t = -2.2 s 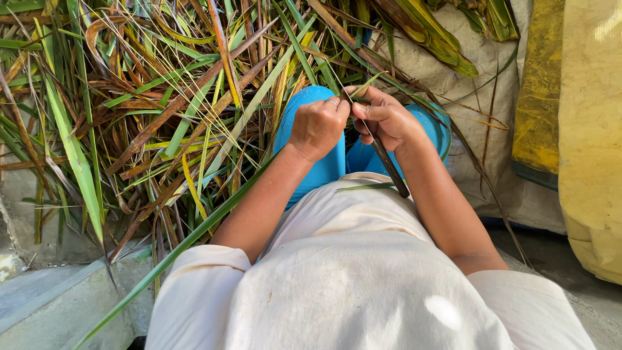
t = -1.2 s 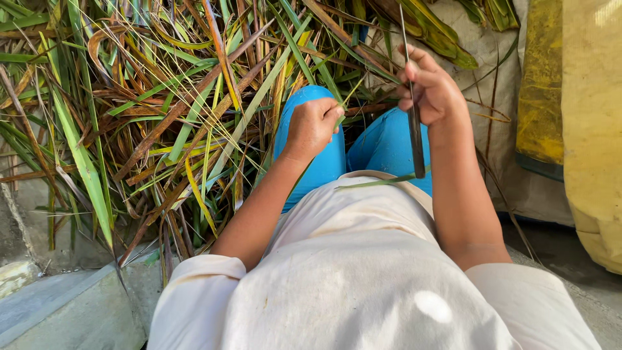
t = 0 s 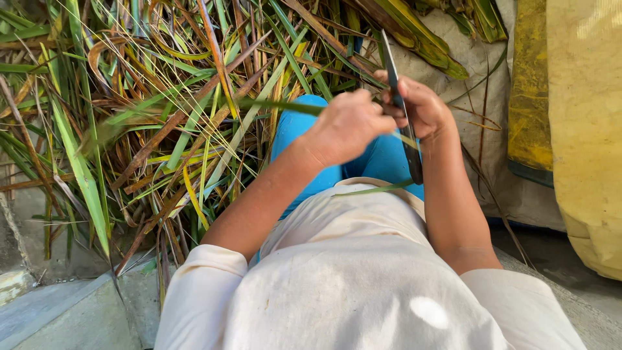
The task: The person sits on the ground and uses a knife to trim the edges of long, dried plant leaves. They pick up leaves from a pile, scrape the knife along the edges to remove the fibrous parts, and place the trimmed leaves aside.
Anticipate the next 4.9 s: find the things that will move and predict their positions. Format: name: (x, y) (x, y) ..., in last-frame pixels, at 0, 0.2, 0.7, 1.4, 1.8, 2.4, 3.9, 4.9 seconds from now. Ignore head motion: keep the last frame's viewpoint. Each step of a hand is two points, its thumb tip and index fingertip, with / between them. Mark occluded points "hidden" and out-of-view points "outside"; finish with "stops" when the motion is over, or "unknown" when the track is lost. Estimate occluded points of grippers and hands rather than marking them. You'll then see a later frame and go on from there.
knife with dark handle: (401, 109) (394, 113) (396, 87) (387, 105) (380, 96) (378, 105) (386, 97) (452, 76)
long green leaf: (262, 104) (358, 64) (387, 60) (367, 42) (361, 56) (367, 46) (387, 35) (298, 90)
left hand: (377, 120)/(386, 131) (393, 149)/(391, 160) (356, 144)/(361, 140) (334, 133)/(338, 139) (328, 132)/(318, 113) (322, 124)/(325, 132) (343, 102)/(351, 104) (252, 135)/(252, 150)
right hand: (396, 82)/(378, 74) (397, 100)/(367, 86) (393, 45)/(387, 25) (377, 91)/(367, 54) (375, 93)/(373, 45) (366, 95)/(366, 52) (376, 93)/(387, 46) (449, 36)/outside

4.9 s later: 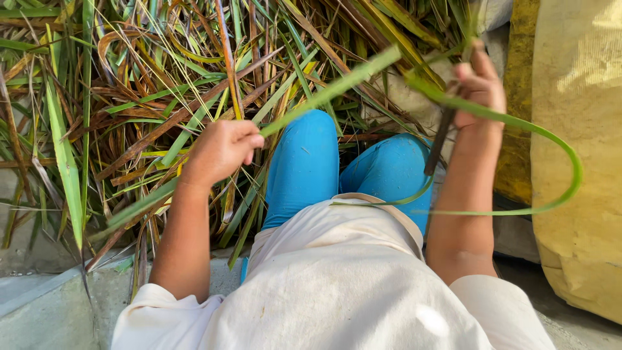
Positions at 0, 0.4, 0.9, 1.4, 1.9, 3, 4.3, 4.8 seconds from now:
knife with dark handle: (449, 109) (373, 151) (480, 95) (377, 131) (370, 134) (406, 116) (492, 117) (457, 128)
long green leaf: (311, 103) (391, 82) (405, 65) (385, 57) (384, 57) (415, 72) (156, 89) hidden
left hand: (261, 139)/(259, 154) (331, 117)/(337, 117) (266, 149)/(267, 158) (321, 120)/(326, 118) (337, 128)/(341, 130) (316, 160)/(317, 164) (170, 112)/(162, 101) (161, 100)/(137, 78)
right hand: (450, 74)/(465, 38) (371, 129)/(357, 87) (496, 44)/(505, 26) (370, 127)/(363, 94) (364, 130)/(355, 90) (402, 103)/(411, 65) (497, 95)/(525, 54) (452, 120)/(469, 89)

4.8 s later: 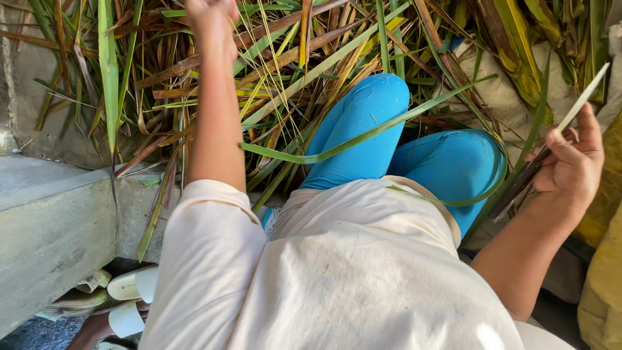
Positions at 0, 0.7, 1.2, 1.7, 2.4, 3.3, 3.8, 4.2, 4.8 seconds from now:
knife with dark handle: (550, 142) (537, 140) (533, 70) (511, 69) (509, 68) (560, 129) (510, 134) (487, 112) (456, 125)
long dried brown leaf: hidden hidden hidden hidden hidden (568, 60) (351, 53) (447, 72) (408, 95)
left hand: (231, 15)/outside (273, 95)/(242, 83) (326, 135)/(314, 126) (304, 108)/(309, 109) (361, 127)/(346, 123) (586, 7)/outside (496, 35)/(504, 21) (468, 67)/(474, 66) (436, 76)/(438, 89)
right hand: (550, 131)/(585, 101) (527, 129)/(556, 111) (516, 81)/(519, 82) (499, 78)/(507, 77) (505, 73)/(509, 72) (572, 110)/(579, 104) (503, 121)/(514, 109) (508, 89)/(487, 79) (458, 111)/(462, 83)

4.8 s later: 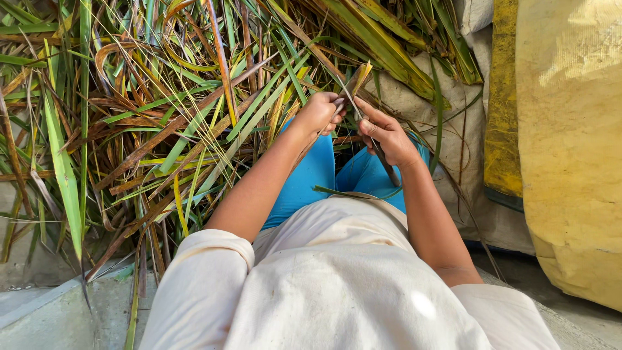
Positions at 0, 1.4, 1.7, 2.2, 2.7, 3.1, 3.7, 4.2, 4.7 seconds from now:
knife with dark handle: (367, 132) (359, 139) (356, 137) (377, 127) (349, 156) (363, 140) (367, 139) (396, 117) (399, 103)
long dried brown leaf: (326, 122) (247, 182) (228, 197) (228, 208) (233, 194) (216, 216) (230, 201) (214, 145) (400, 67)
left hand: (340, 100)/(346, 109) (337, 114)/(337, 121) (342, 125)/(343, 134) (322, 127)/(317, 129) (317, 130)/(319, 134) (316, 142)/(314, 151) (325, 128)/(325, 136) (341, 135)/(337, 145) (370, 143)/(364, 110)
right hand: (362, 122)/(358, 100) (353, 128)/(348, 107) (349, 119)/(342, 113) (374, 102)/(359, 108) (333, 137)/(328, 133) (353, 122)/(356, 124) (348, 123)/(344, 113) (386, 97)/(383, 94) (383, 87)/(387, 91)

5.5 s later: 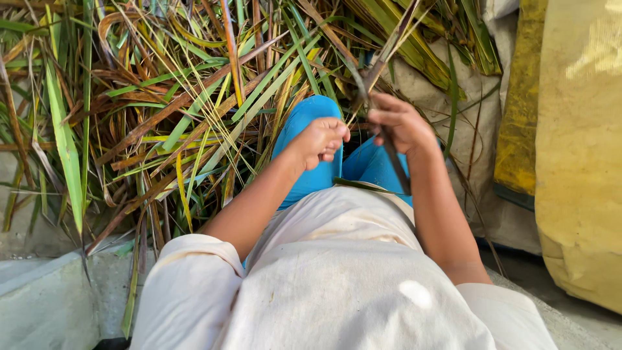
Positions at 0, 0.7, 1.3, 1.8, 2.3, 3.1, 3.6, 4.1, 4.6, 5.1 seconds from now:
knife with dark handle: (378, 124) (370, 126) (414, 96) (468, 60) (386, 116) (384, 113) (394, 103) (451, 85) (417, 97) (362, 130)
long dried brown leaf: (386, 53) (382, 43) (362, 94) (273, 61) (388, 58) (381, 51) (363, 79) (339, 110) (334, 42) (379, 48)
left hand: (345, 130)/(347, 136) (341, 109)/(345, 108) (275, 156)/(279, 160) (241, 140)/(246, 141) (354, 116)/(355, 117) (333, 130)/(338, 132) (286, 173)/(293, 172) (221, 199)/(230, 201) (301, 112)/(306, 114) (322, 116)/(328, 113)
right hand: (373, 116)/(370, 93) (363, 111)/(367, 76) (406, 82)/(421, 55) (455, 82)/(478, 45) (378, 108)/(380, 80) (375, 107)/(369, 75) (388, 93)/(385, 63) (449, 73)/(453, 48) (405, 94)/(411, 68) (357, 127)/(345, 91)

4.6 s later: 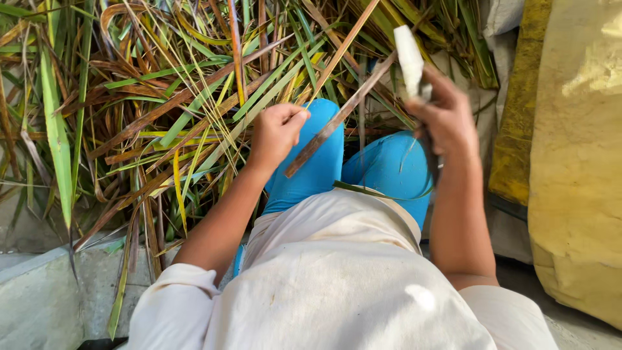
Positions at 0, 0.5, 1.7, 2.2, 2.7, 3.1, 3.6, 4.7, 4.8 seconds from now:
knife with dark handle: (420, 107) (364, 136) (371, 133) (405, 119) (434, 115) (397, 115) (370, 145) (428, 99) (432, 99)
long dried brown leaf: (342, 49) (386, 57) (386, 63) (358, 121) (349, 96) (396, 78) (379, 57) (390, 97) (385, 103)
left hand: (305, 116)/(310, 117) (327, 121)/(333, 118) (330, 126)/(334, 127) (287, 177)/(293, 174) (285, 159)/(292, 165) (313, 149)/(318, 156) (323, 131)/(328, 140) (282, 192)/(284, 189) (265, 192)/(270, 189)
right hand: (408, 104)/(415, 78) (360, 133)/(350, 97) (363, 130)/(362, 93) (401, 108)/(402, 83) (428, 108)/(437, 76) (389, 112)/(386, 73) (361, 126)/(343, 96) (427, 94)/(416, 61) (432, 92)/(422, 61)

